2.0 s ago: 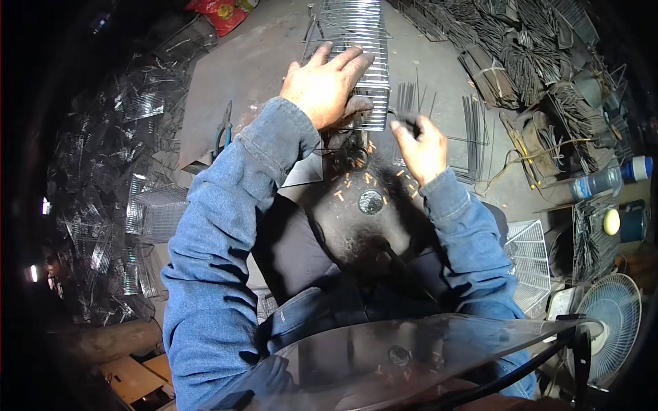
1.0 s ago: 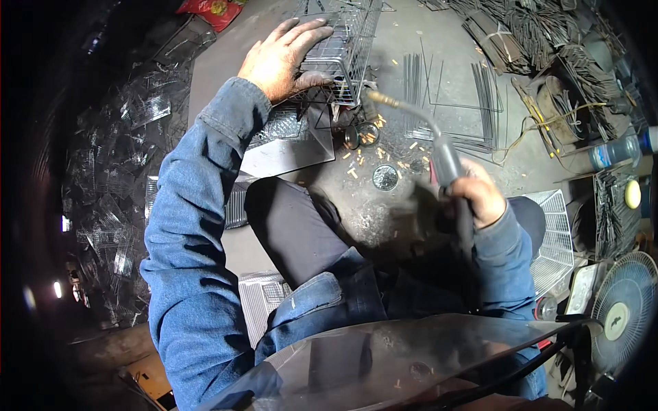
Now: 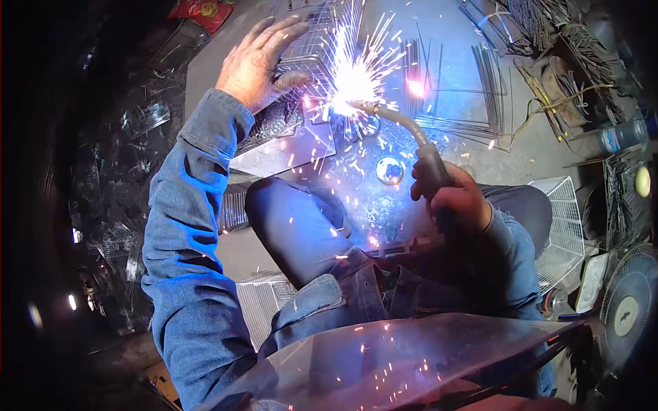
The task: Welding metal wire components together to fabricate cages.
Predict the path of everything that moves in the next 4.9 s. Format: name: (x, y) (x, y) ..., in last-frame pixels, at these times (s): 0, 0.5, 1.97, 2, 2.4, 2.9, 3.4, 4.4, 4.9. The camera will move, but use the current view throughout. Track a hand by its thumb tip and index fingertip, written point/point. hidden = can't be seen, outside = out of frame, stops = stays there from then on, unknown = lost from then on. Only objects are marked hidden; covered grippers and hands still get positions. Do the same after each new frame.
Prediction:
wire mesh cage: (319, 49) (326, 48) (325, 38) (325, 36) (328, 33) (326, 33) (326, 29) outside outside
welding torch: (428, 154) (420, 157) (450, 143) (449, 142) (445, 140) (443, 142) (489, 105) (479, 52) (478, 54)
left hand: (311, 85)/(309, 27) (309, 79)/(309, 26) (325, 74)/(319, 25) (326, 75)/(319, 25) (332, 70)/(313, 24) (324, 74)/(312, 22) (346, 66)/(326, 18) (385, 8)/outside (399, 2)/outside
right hand: (444, 205)/(419, 177) (414, 196)/(417, 178) (443, 195)/(437, 172) (440, 195)/(435, 171) (436, 192)/(432, 170) (434, 195)/(431, 169) (479, 147)/(470, 133) (464, 83)/(465, 76) (463, 84)/(466, 75)

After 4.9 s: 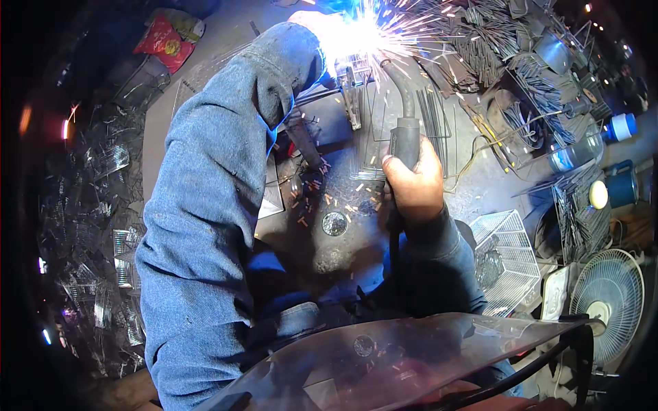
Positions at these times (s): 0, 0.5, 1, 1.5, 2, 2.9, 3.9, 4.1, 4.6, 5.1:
wire mesh cage: (341, 60) (338, 61) (345, 57) (342, 59) (338, 58) outside hidden hidden hidden hidden
welding torch: (407, 122) (405, 123) (425, 138) (420, 139) (422, 135) hidden hidden hidden (286, 336) (286, 336)
wire mesh cage: hidden hidden hidden hidden hidden hidden (153, 273) (148, 289) (86, 227) (250, 68)
left hand: (336, 68)/(354, 38) (321, 62)/(338, 28) (323, 76)/(364, 26) (327, 56)/(343, 33) (320, 78)/(352, 25) outside (175, 284)/(175, 278) (148, 282)/(144, 275) (84, 310)/(76, 279) (172, 94)/(177, 95)
right hand: (391, 156)/(395, 146) (389, 158)/(392, 147) (409, 171)/(409, 163) (405, 172)/(404, 166) (411, 165)/(408, 154) (390, 169)/(386, 165) (420, 210)/(420, 204) (386, 262)/(385, 254) (358, 207)/(341, 173) (398, 33)/(386, 41)

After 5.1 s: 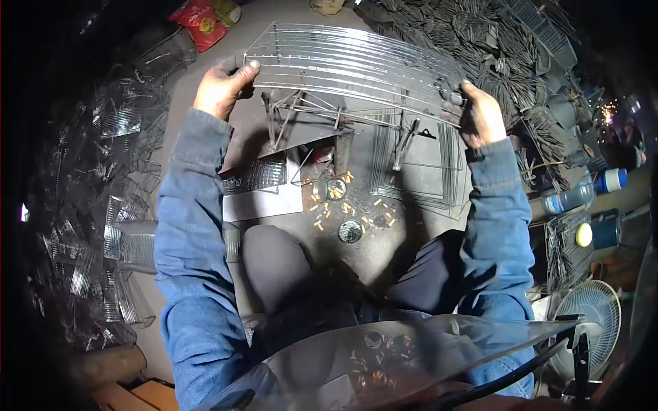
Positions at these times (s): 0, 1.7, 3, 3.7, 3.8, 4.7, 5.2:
wire mesh cage: (355, 70) (350, 94) stops
red and yellow cigarette pack: hidden hidden (355, 235) (348, 241) (349, 242) (332, 241) (376, 243)
left hand: (261, 63)/(259, 67) (266, 119)/(266, 126) (345, 250)/(344, 224) (331, 233)/(353, 227) (336, 236)/(354, 226) (331, 248)/(329, 225) (366, 258)/(372, 244)
right hand: (469, 82)/(456, 84) (298, 361)/(286, 354) (388, 240)/(394, 219) (371, 248)/(368, 241) (372, 248)/(371, 245) (468, 186)/(466, 191) (402, 235)/(391, 230)

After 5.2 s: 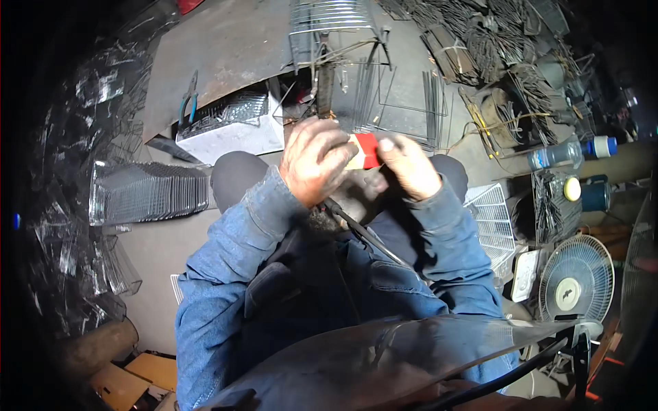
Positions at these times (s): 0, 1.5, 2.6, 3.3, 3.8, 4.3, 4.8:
red and yellow cigarette pack: (358, 152) (365, 181) (375, 207) (418, 296) (421, 306) (363, 160) (344, 143)
scrap of foil paper: hidden (362, 183) (377, 134) (347, 131) stops
left hand: (348, 168)/(353, 148) (348, 203)/(372, 152) (369, 243)/(385, 166) (361, 334)/(386, 300) (357, 343)/(392, 307) (354, 189)/(347, 126) (299, 177)/(298, 150)
right hand: (384, 142)/(373, 145) (389, 161)/(377, 146) (373, 142)/(384, 135) (361, 159)/(367, 152) (362, 158)/(368, 150) (405, 128)/(366, 126) (355, 154)/(356, 125)

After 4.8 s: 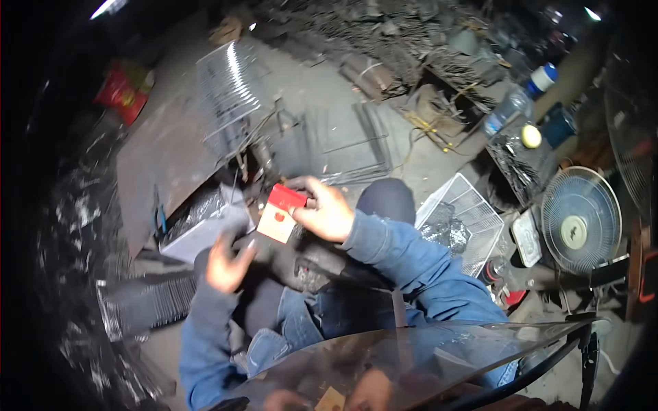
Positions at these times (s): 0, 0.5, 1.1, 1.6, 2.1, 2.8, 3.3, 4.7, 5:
red and yellow cigarette pack: (281, 214) (254, 361) (236, 380) (240, 385) (249, 387) hidden hidden hidden hidden
small wire mesh end panel: hidden hidden hidden hidden hidden hidden hidden (251, 382) (194, 347)
left hand: (257, 256)/(249, 234) (254, 346)/(247, 338) (240, 351)/(240, 345) (272, 359)/(274, 345) (268, 347)/(266, 335) (271, 350)/(268, 350) (281, 352)/(273, 354) (246, 387)/(250, 389) (175, 349)/(176, 344)
right hand: (293, 219)/(284, 195) (277, 353)/(249, 348) (267, 374)/(252, 367) (270, 375)/(244, 385) (278, 379)/(262, 386) (303, 231)/(310, 238) (320, 230)/(327, 235) (322, 218)/(328, 220) (274, 234)/(274, 233)

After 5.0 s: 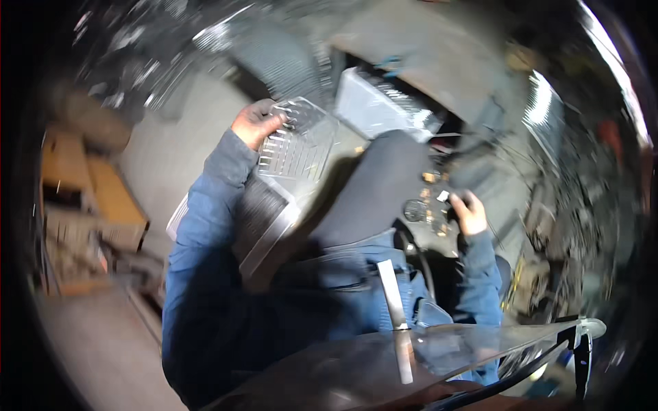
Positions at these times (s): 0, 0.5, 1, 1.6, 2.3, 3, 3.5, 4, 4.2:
welding torch: (409, 247) (409, 247) hidden hidden (425, 231) (580, 234) (587, 220) stops
wire mesh cage: (545, 113) (545, 113) (529, 119) (528, 119) (527, 119) (526, 122) stops
small wire mesh end panel: (296, 141) (511, 174) (512, 161) (504, 155) stops
left hand: (286, 117)/(288, 117) (548, 163)/(554, 142) (519, 163)/(542, 147) unknown
right hand: (455, 198)/(450, 196) (522, 197)/(521, 194) (519, 176)/(516, 176) (514, 169)/(512, 170) (391, 230)/(394, 230) (535, 255)/(529, 246) (533, 244)/(521, 238) (533, 240)/(522, 234) (532, 241)/(521, 231)

